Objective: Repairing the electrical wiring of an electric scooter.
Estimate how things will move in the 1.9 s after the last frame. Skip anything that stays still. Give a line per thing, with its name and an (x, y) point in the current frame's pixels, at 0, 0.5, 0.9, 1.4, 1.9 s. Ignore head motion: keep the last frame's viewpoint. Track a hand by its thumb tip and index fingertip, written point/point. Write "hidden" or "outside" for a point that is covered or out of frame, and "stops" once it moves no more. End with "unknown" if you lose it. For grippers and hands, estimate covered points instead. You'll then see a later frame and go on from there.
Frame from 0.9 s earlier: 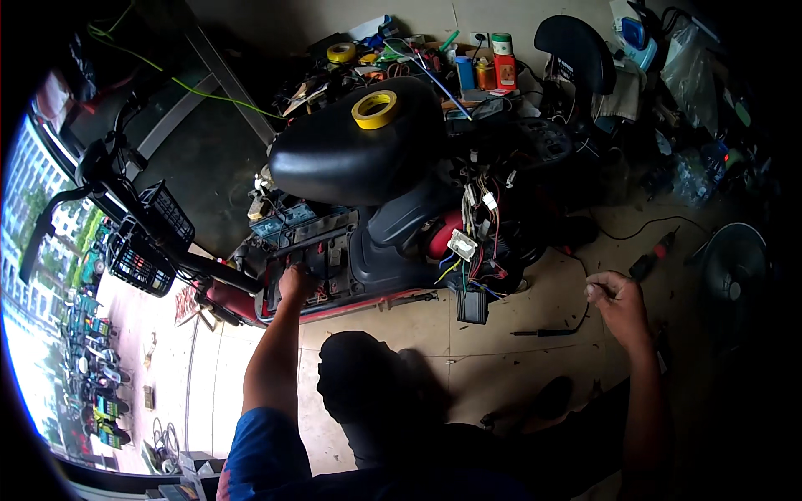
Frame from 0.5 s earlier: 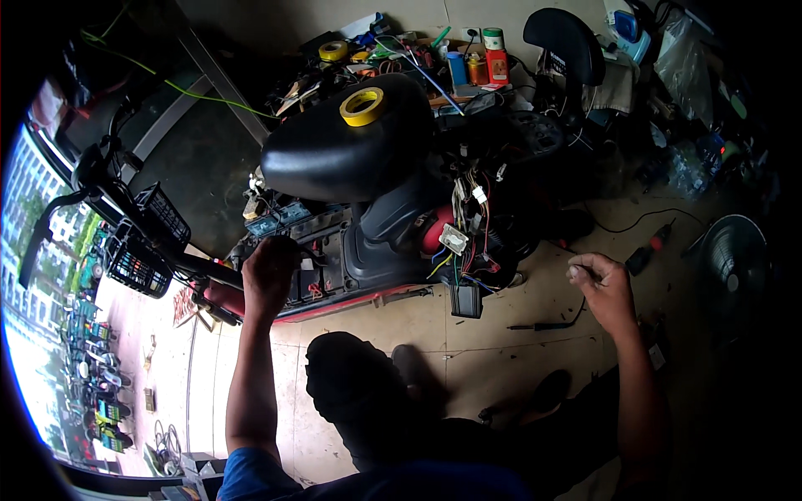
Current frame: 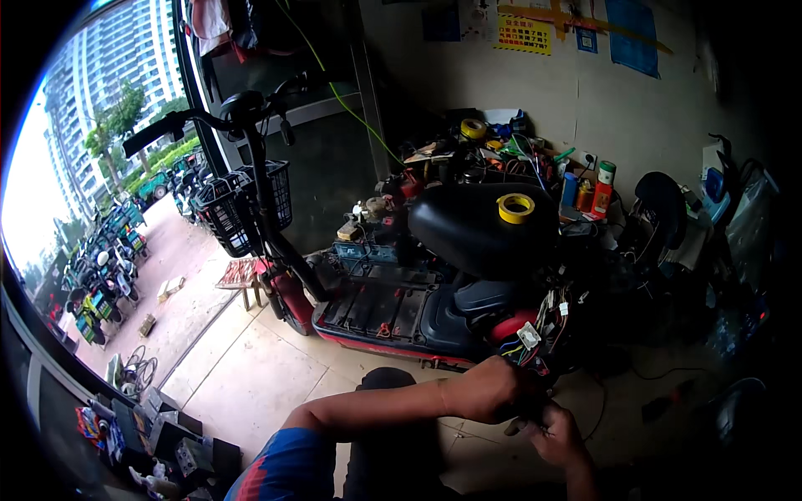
small black module with wires and white connectors: (529, 413) (544, 422) (544, 416) (549, 412) (551, 414)
left hand: (526, 412)/(540, 395) (320, 166)/(310, 165) (297, 140)/(293, 132) (293, 143)/(298, 134) (296, 139)/(302, 130)
right hand: (520, 425)/(520, 403) (551, 418)/(545, 406) (552, 415)/(547, 403) (560, 407)/(549, 406) (563, 407)/(552, 410)

